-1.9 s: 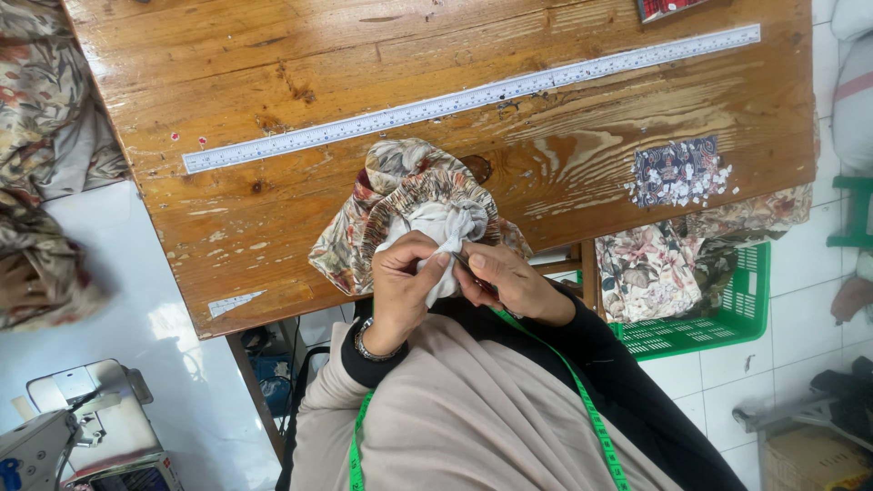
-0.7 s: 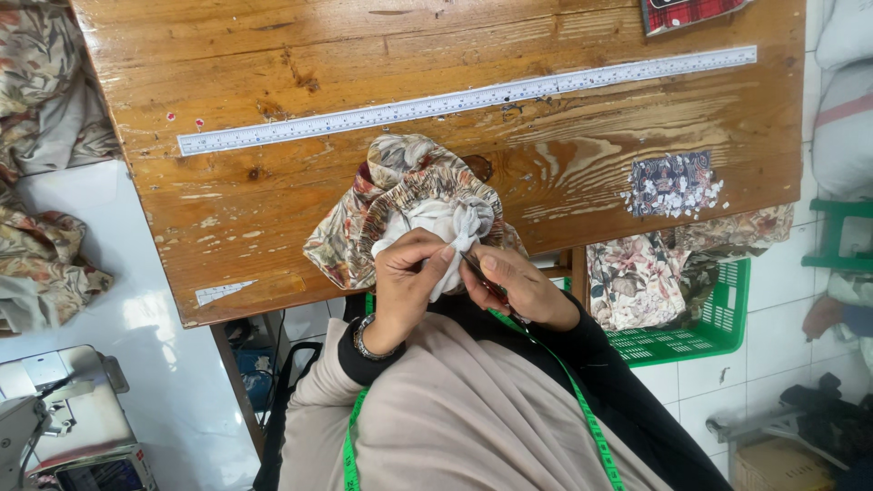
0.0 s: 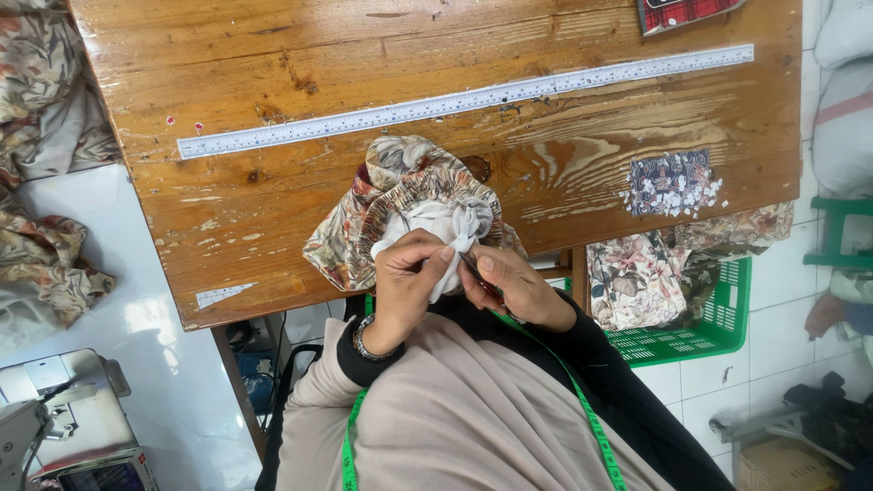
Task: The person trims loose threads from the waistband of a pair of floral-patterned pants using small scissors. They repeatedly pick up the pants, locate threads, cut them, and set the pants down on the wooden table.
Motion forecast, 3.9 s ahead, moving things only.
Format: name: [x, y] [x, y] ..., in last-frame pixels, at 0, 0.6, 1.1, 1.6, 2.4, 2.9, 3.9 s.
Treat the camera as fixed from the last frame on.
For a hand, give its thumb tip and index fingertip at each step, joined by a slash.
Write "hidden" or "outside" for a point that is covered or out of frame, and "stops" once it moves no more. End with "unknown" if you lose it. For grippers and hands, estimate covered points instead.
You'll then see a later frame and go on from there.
small red-handled thread cutter: [475, 271] [475, 271] [478, 272] [477, 273] [476, 276] [477, 278] [555, 195]
left hand: [448, 252]/[456, 253] [449, 251]/[456, 254] [447, 252]/[453, 254] [448, 256]/[453, 256] [445, 257]/[453, 260] [445, 255]/[451, 263] [458, 293]/[461, 292]
right hand: [487, 256]/[471, 288] [485, 261]/[473, 291] [492, 257]/[470, 289] [490, 258]/[471, 292] [486, 260]/[471, 292] [480, 259]/[476, 292] [478, 266]/[454, 250]

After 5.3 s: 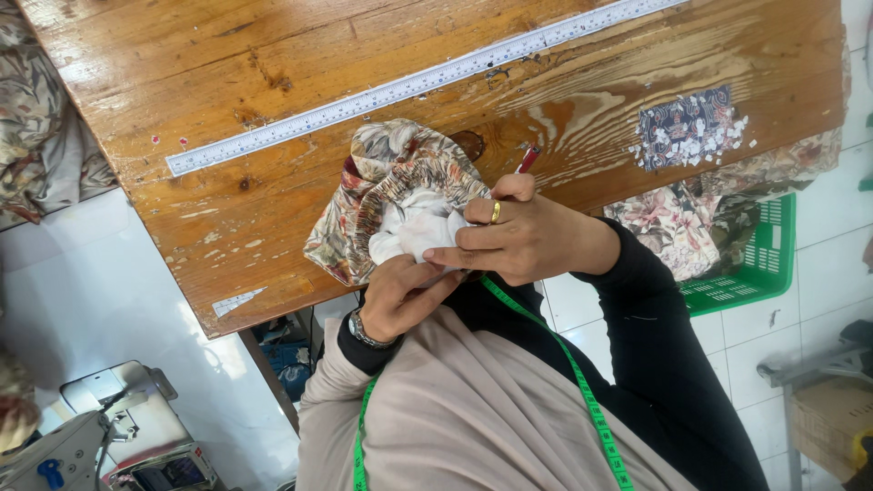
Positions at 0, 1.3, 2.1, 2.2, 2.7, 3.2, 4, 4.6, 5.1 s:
small red-handled thread cutter: [525, 164] [520, 159] [524, 179] [528, 181] [536, 183] [537, 186] [537, 191] [506, 256] [523, 240]
right hand: [473, 257]/[430, 252] [470, 242]/[431, 249] [463, 259]/[466, 249] [462, 261]/[464, 253] [472, 251]/[474, 249] [466, 251]/[464, 248] [466, 258]/[462, 242] [469, 254]/[466, 251] [479, 238]/[479, 233]

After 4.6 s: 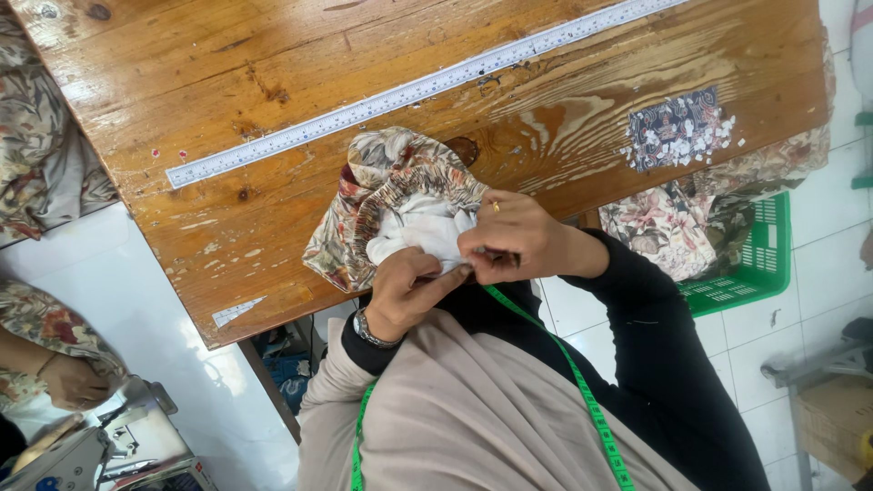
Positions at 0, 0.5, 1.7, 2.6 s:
floral pants with white lining: [397, 209] [399, 210] [450, 196] [393, 217]
small red-handled thread cutter: [505, 256] [522, 240] [556, 175] hidden
left hand: [461, 274]/[462, 269] [457, 275]/[463, 266] [474, 252]/[445, 229] [376, 264]/[373, 219]
right hand: [468, 255]/[466, 252] [478, 239]/[478, 234] [515, 187]/[517, 172] [376, 209]/[386, 177]

